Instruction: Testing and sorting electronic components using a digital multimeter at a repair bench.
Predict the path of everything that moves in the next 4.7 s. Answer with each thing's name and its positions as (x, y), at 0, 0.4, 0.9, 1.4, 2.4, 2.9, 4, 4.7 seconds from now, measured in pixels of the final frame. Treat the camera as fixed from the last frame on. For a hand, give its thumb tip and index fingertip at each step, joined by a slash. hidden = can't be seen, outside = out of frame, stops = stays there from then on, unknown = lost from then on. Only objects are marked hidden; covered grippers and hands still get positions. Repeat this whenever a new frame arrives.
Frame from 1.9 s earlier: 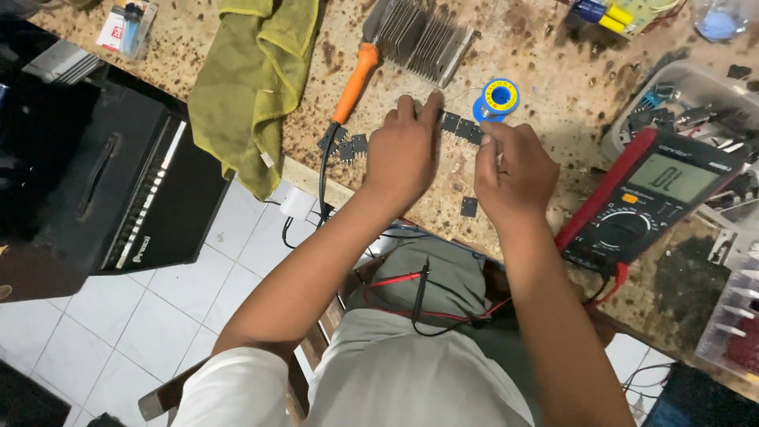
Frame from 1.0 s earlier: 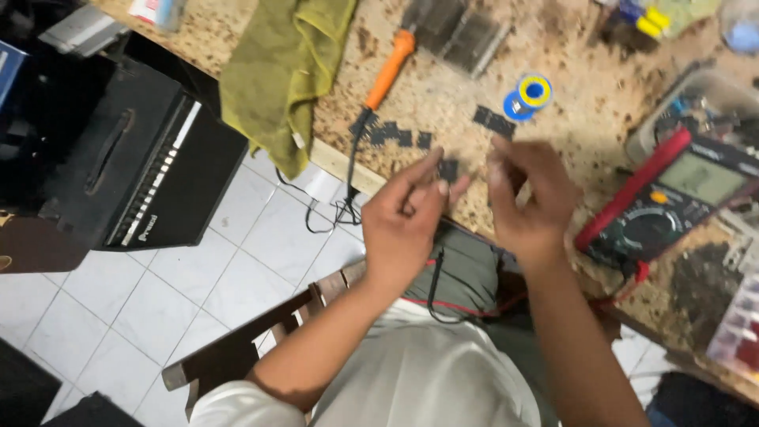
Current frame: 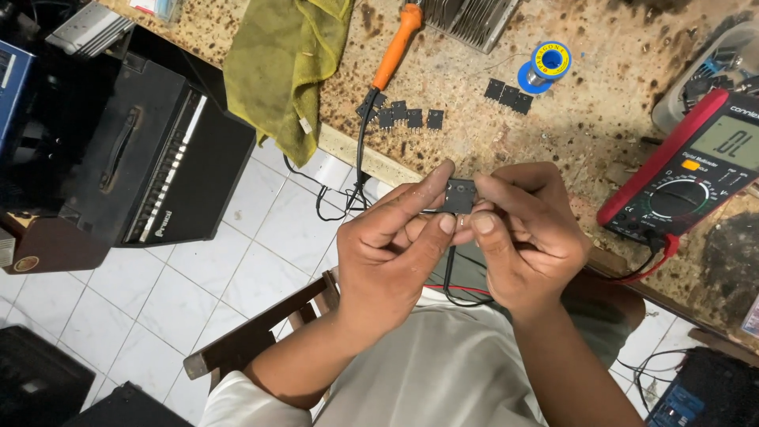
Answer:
black power transistor: (459, 196) (473, 198) (494, 185) (569, 158) (536, 173) (533, 173) (537, 174) (530, 177)
left hand: (453, 219)/(443, 163) (464, 211)/(460, 172) (442, 167)/(443, 143) (371, 122)/(361, 107) (511, 170)/(511, 144) (511, 174)/(514, 149) (502, 164)/(513, 151) (515, 179)/(522, 142)
right hand: (481, 213)/(487, 179) (478, 218)/(498, 188) (493, 199)/(507, 166) (552, 172)/(582, 148) (534, 186)/(552, 155) (532, 187)/(548, 156) (535, 186)/(551, 153) (528, 190)/(541, 159)

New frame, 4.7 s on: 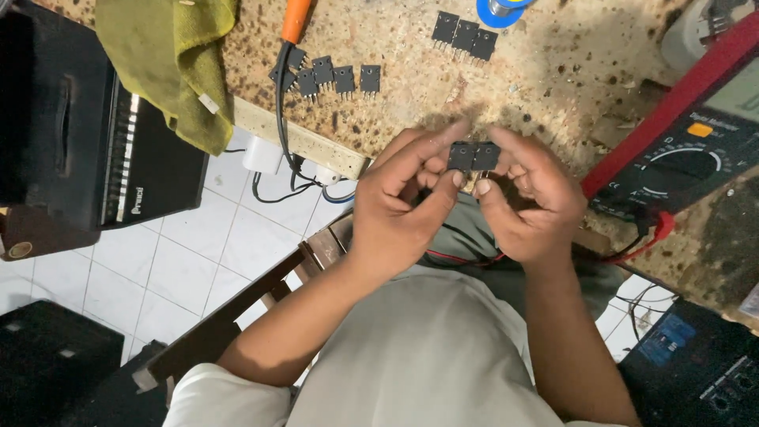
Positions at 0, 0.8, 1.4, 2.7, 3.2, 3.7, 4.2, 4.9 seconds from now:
black power transistor: (485, 157) (484, 157) (482, 158) (491, 154) (485, 157) (478, 161) (488, 147) (465, 140)
black power transistor: (463, 155) (461, 158) (459, 158) (452, 150) (451, 155) (452, 154) (443, 150) (437, 138)
left hand: (458, 171)/(462, 122) (457, 172)/(460, 125) (453, 171)/(461, 126) (441, 161)/(455, 121) (438, 166)/(449, 124) (452, 168)/(450, 133) (443, 152)/(444, 122) (453, 148)/(439, 99)
right hand: (484, 173)/(498, 133) (485, 175)/(500, 135) (484, 177)/(494, 139) (490, 175)/(505, 129) (482, 178)/(499, 131) (477, 174)/(492, 133) (486, 168)/(500, 125) (463, 161)/(479, 120)

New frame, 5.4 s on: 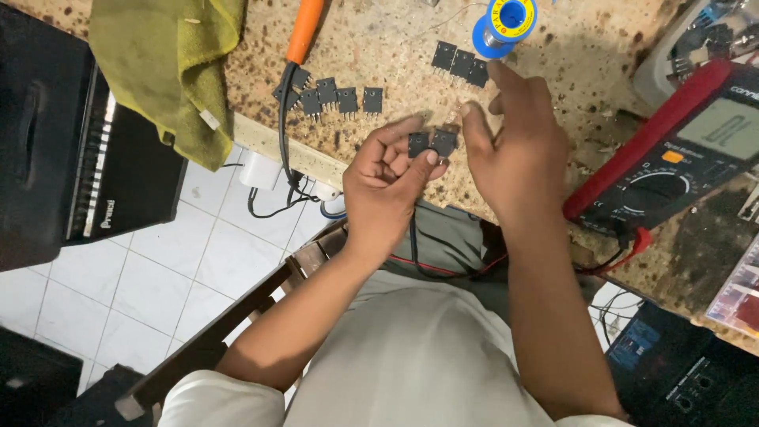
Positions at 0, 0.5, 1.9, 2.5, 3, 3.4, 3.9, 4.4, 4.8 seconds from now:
black power transistor: (478, 72) (499, 85) (487, 95) (492, 99) (490, 100) (500, 82) (492, 81) stops
black power transistor: (461, 64) (461, 64) (461, 64) (461, 64) (461, 64) (461, 64) (461, 64) (474, 91) (482, 88)
right hand: (474, 107)/(492, 68) (529, 77)/(504, 78) (494, 114)/(516, 91) (497, 120)/(518, 95) (492, 121)/(515, 97) (495, 103)/(516, 83) (469, 87)/(487, 58) (483, 88)/(489, 71) (500, 85)/(501, 67)

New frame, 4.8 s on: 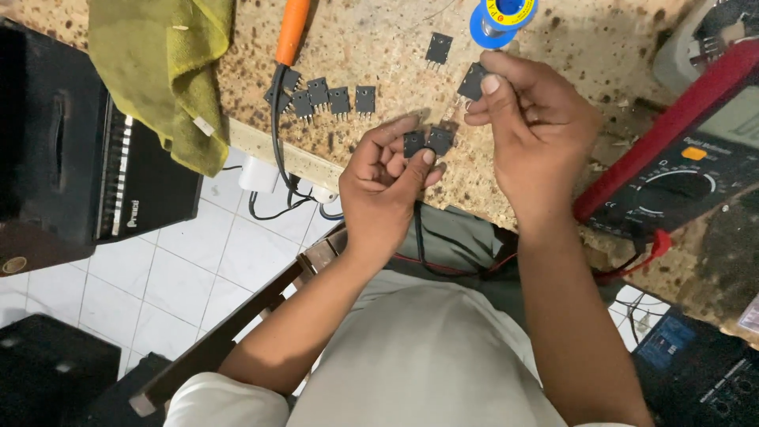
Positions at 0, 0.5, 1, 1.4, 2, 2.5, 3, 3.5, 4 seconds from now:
black power transistor: (474, 82) (477, 84) (479, 86) (479, 88) (508, 62) (501, 69) hidden hidden hidden
black power transistor: (439, 47) (439, 47) (439, 47) (439, 47) (439, 47) (439, 47) (439, 47) (433, 52) (454, 78)
right hand: (489, 79)/(490, 59) (497, 80)/(492, 58) (500, 78)/(492, 62) (504, 79)/(494, 66) (513, 73)/(486, 91) (514, 72)/(490, 106) (478, 74)/(467, 58) (434, 72)/(443, 33) (489, 63)/(471, 109)

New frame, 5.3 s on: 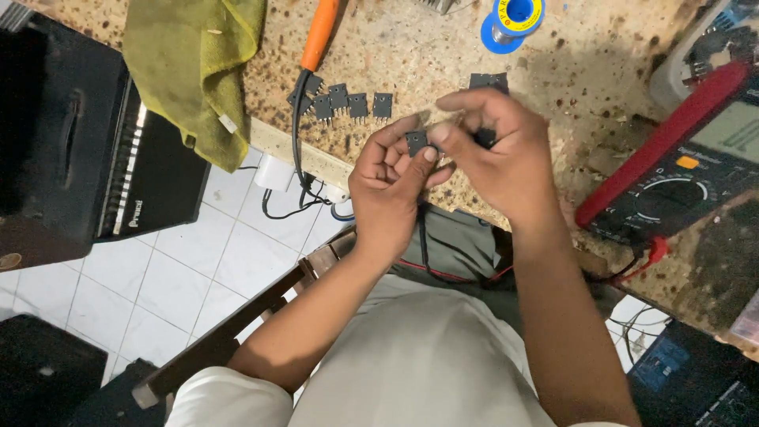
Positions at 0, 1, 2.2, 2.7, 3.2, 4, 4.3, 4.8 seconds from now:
black power transistor: (441, 128) (504, 111) (446, 128) (428, 130) (412, 120) (383, 138) (396, 175) (411, 229)
black power transistor: (417, 142) (382, 185) (383, 182) (372, 184) (357, 178) (343, 183) (367, 199) (397, 235)
black power transistor: (484, 138) hidden (492, 149) (479, 139) (479, 107) (528, 71) (492, 85) (491, 83)
left hand: (429, 153)/(415, 121) (371, 151)/(440, 117) (369, 142)/(425, 110) (353, 143)/(407, 112) (333, 136)/(392, 100) (329, 146)/(377, 113) (364, 164)/(407, 138) (410, 210)/(434, 206)
right hand: (445, 119)/(444, 107) (522, 87)/(520, 111) (440, 139)/(452, 131) (471, 154)/(441, 120) (497, 110)/(463, 80) (538, 84)/(534, 46) (490, 86)/(488, 62) (487, 91)/(484, 67)

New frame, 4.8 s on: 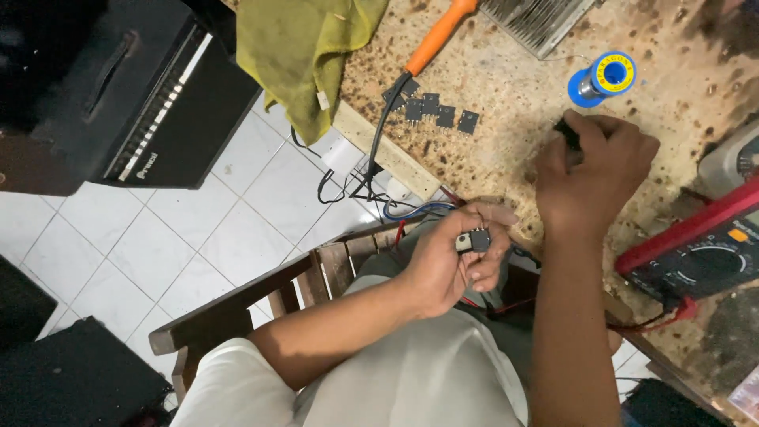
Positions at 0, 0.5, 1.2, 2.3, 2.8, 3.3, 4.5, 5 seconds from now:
black power transistor: (479, 240) (451, 211) (409, 168) (529, 241) (518, 234) (543, 217) (509, 135) (499, 133)
black power transistor: (464, 242) (434, 216) (391, 177) (482, 216) (505, 230) (524, 212) (485, 133) (485, 133)
left hand: (482, 222)/(507, 223) (384, 126)/(369, 118) (372, 130)/(444, 130) (482, 216)/(493, 178) (504, 231)/(505, 197) (477, 224)/(473, 189) (378, 107)/(377, 90) (480, 265)/(492, 259)
right hand: (567, 136)/(570, 115) (561, 134)/(568, 118) (538, 166)/(534, 151) (541, 250)/(566, 234) (511, 239)/(525, 241) (532, 217)/(556, 207) (520, 150)/(521, 116) (486, 141)/(495, 120)

